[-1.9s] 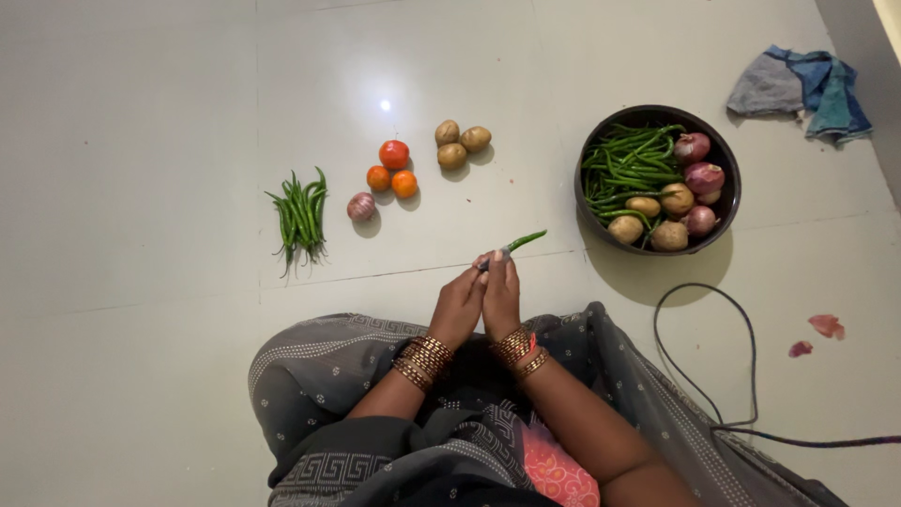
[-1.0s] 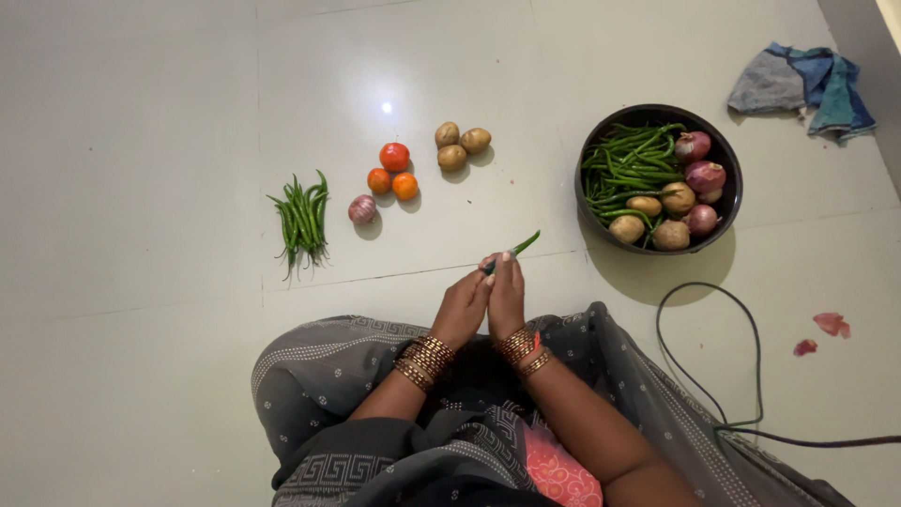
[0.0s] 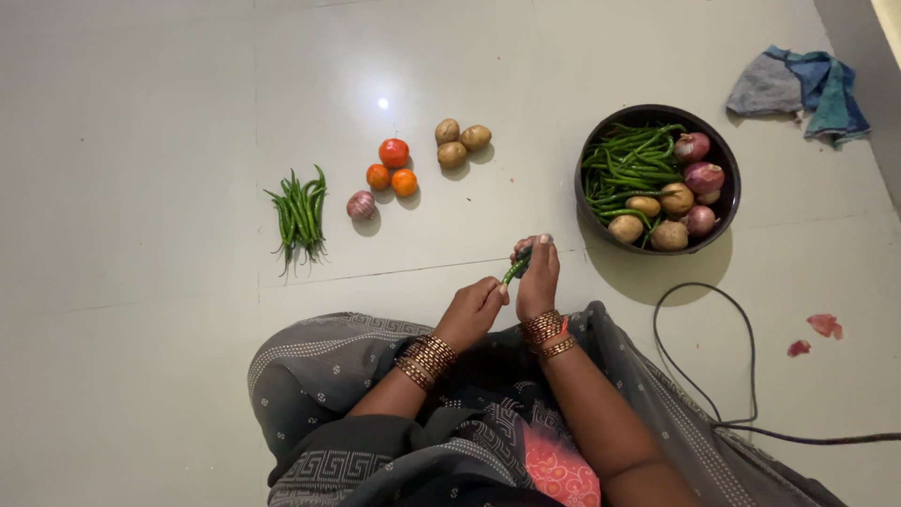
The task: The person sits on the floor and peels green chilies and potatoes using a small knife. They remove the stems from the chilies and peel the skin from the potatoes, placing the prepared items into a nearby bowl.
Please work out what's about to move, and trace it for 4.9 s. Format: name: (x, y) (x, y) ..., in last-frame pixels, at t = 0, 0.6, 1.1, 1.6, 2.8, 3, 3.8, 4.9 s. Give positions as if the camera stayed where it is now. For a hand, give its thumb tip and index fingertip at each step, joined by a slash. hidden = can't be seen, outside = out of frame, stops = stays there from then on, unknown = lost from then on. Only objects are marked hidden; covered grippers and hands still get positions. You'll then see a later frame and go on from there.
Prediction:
green chili: (518, 265) (508, 263) (511, 255) (478, 262) (487, 247) (499, 250) (511, 258) (496, 250)
small blue-grey cloth: (522, 261) (501, 265) (500, 262) (474, 281) (494, 263) (497, 255) (504, 261) (485, 260)
left hand: (503, 289)/(501, 300) (490, 279)/(493, 296) (495, 285)/(492, 291) (458, 251)/(452, 237) (449, 251)/(451, 254) (469, 265)/(471, 269) (498, 287)/(494, 290) (489, 279)/(488, 298)
right hand: (544, 236)/(524, 248) (520, 246)/(500, 257) (517, 245)/(496, 259) (478, 259)/(467, 282) (516, 242)/(488, 244) (525, 240)/(491, 240) (526, 237)/(506, 250) (501, 247)/(481, 263)

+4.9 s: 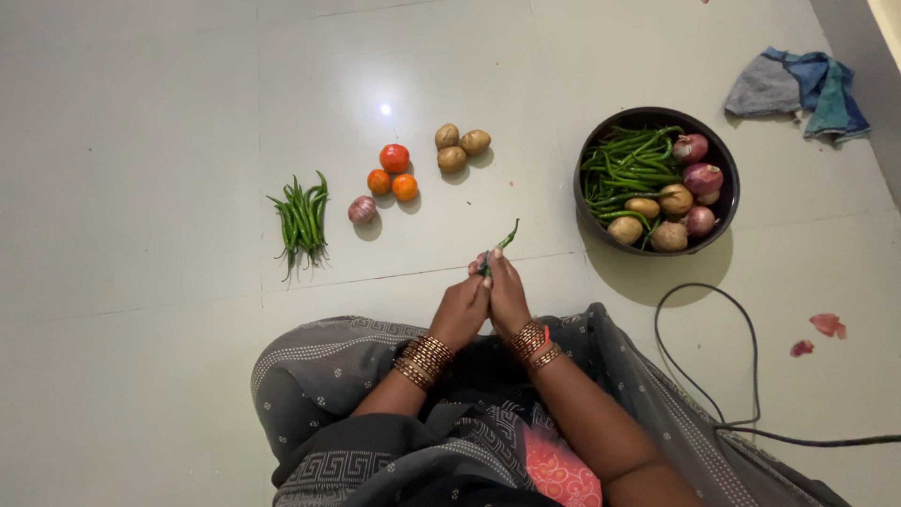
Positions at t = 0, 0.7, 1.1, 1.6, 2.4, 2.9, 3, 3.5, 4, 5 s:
green chili: (496, 252) (498, 254) (513, 263) (502, 257) (503, 265) (492, 257) (497, 258) (497, 255) (516, 265) (498, 259)
small blue-grey cloth: (484, 262) (487, 261) (516, 261) (495, 261) (502, 268) (482, 267) (490, 266) (488, 265) (512, 261) (494, 258)
left hand: (488, 281)/(488, 299) (489, 277)/(490, 304) (499, 288)/(500, 314) (488, 279)/(489, 296) (492, 283)/(493, 290) (483, 275)/(484, 280) (487, 279)/(487, 285) (489, 279)/(489, 289) (502, 289)/(502, 310) (481, 271)/(488, 295)
right hand: (501, 249)/(481, 265) (500, 250)/(479, 264) (533, 236)/(513, 251) (507, 247)/(490, 261) (517, 241)/(502, 258) (499, 251)/(476, 267) (506, 249)/(486, 264) (504, 250)/(483, 266) (533, 238)/(514, 251) (497, 256)/(481, 264)

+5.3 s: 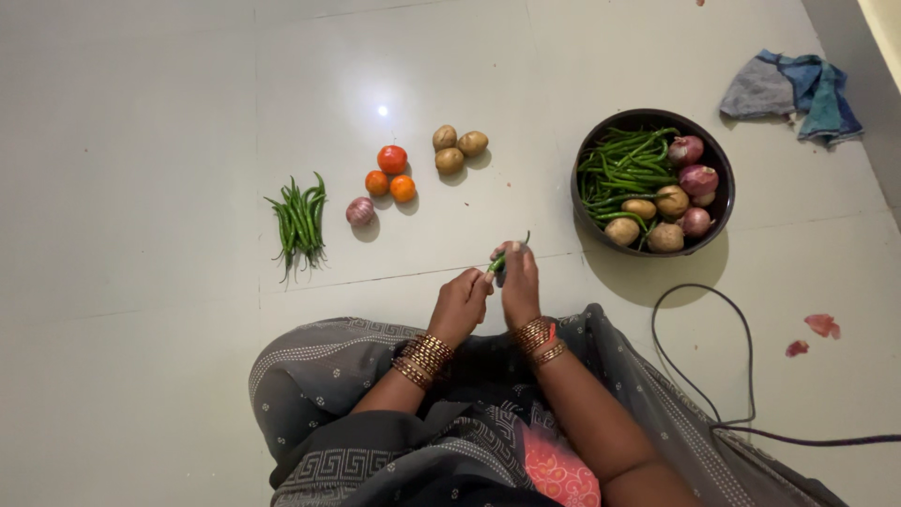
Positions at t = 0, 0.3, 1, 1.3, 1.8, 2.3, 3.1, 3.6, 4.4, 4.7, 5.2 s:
green chili: (503, 259) (498, 257) (501, 284) (422, 226) (342, 228) (286, 228) hidden hidden hidden hidden hidden
small blue-grey cloth: (505, 256) (503, 264) (490, 281) (485, 288) (490, 271) (492, 271) (492, 269) (498, 263) (671, 248) (704, 248) (678, 249)
left hand: (491, 273)/(489, 293) (494, 276)/(481, 283) (485, 282)/(500, 268) (410, 230)/(411, 226) (268, 221)/(263, 224) (285, 228)/(270, 223) (373, 234)/(362, 227) (461, 339)/(443, 317) (253, 295)/(251, 287) (272, 349)/(270, 344) (270, 370)/(268, 365)
right hand: (515, 243)/(498, 252) (519, 240)/(496, 262) (494, 252)/(484, 280) (485, 260)/(479, 288) (487, 274)/(494, 272) (489, 273)/(497, 273) (489, 271)/(495, 270) (492, 267)/(498, 270) (689, 228)/(671, 231) (732, 228)/(712, 231) (701, 223)/(689, 219)

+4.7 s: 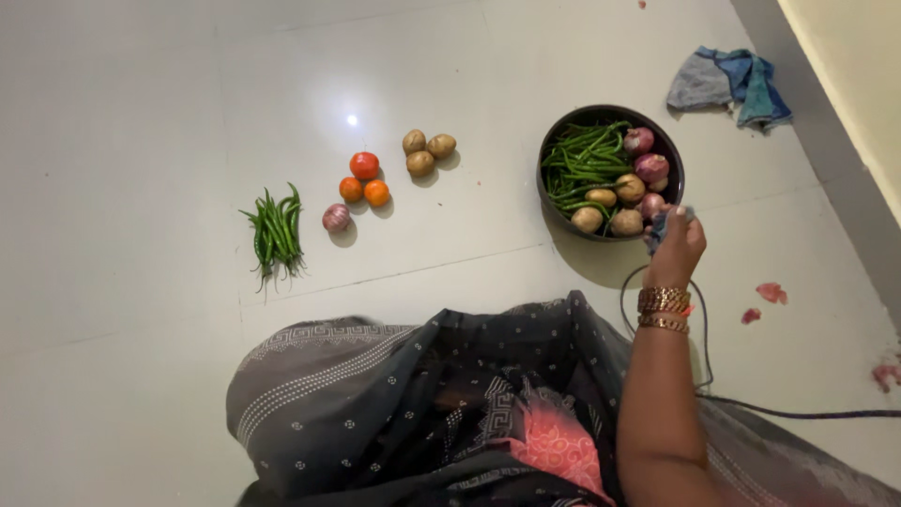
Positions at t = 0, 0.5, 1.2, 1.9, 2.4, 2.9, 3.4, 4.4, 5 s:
small blue-grey cloth: (659, 228) (636, 230) (634, 222) (567, 216) (515, 211) (431, 233) (433, 252) (452, 238) (447, 245)
round brown potato: (628, 223) (628, 223) (628, 223) (556, 221) (499, 220) (432, 256) (436, 239) hidden hidden
left hand: (257, 358)/(254, 354) (256, 381)/(254, 376) (255, 388)/(252, 385) (353, 303)/(347, 282) (444, 251)/(453, 253) (410, 245)/(440, 254) (426, 239)/(443, 228) (444, 246)/(468, 242) (436, 243)/(462, 237)
right hand: (681, 208)/(665, 212) (654, 205)/(643, 203) (644, 207)/(630, 212) (617, 211)/(634, 192) (500, 222)/(499, 206) (430, 232)/(420, 224) (445, 269)/(431, 246) (458, 241)/(455, 234) (455, 257)/(452, 240)

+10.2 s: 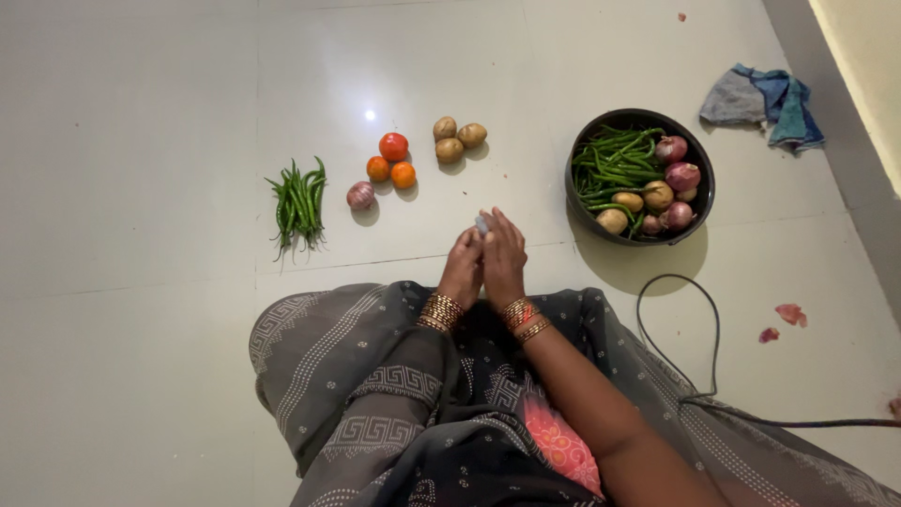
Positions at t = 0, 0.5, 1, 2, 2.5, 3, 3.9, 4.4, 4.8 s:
small blue-grey cloth: (481, 225) (473, 231) (486, 225) (500, 220) (487, 224) (487, 223) (489, 223) (478, 226) (498, 218)
round brown potato: hidden (466, 235) (473, 234) (495, 241) (475, 233) (473, 233) (478, 236) (468, 235) (493, 245)
left hand: (477, 233)/(489, 225) (470, 230)/(470, 216) (481, 235)/(473, 223) (503, 250)/(495, 221) (483, 237)/(476, 219) (476, 232)/(475, 219) (479, 234)/(488, 224) (462, 227)/(474, 222) (488, 237)/(495, 226)
right hand: (493, 232)/(484, 214) (478, 243)/(473, 220) (496, 236)/(487, 214) (515, 224)/(501, 210) (495, 235)/(490, 214) (494, 233)/(488, 210) (497, 232)/(488, 219) (484, 239)/(483, 215) (510, 220)/(493, 207)

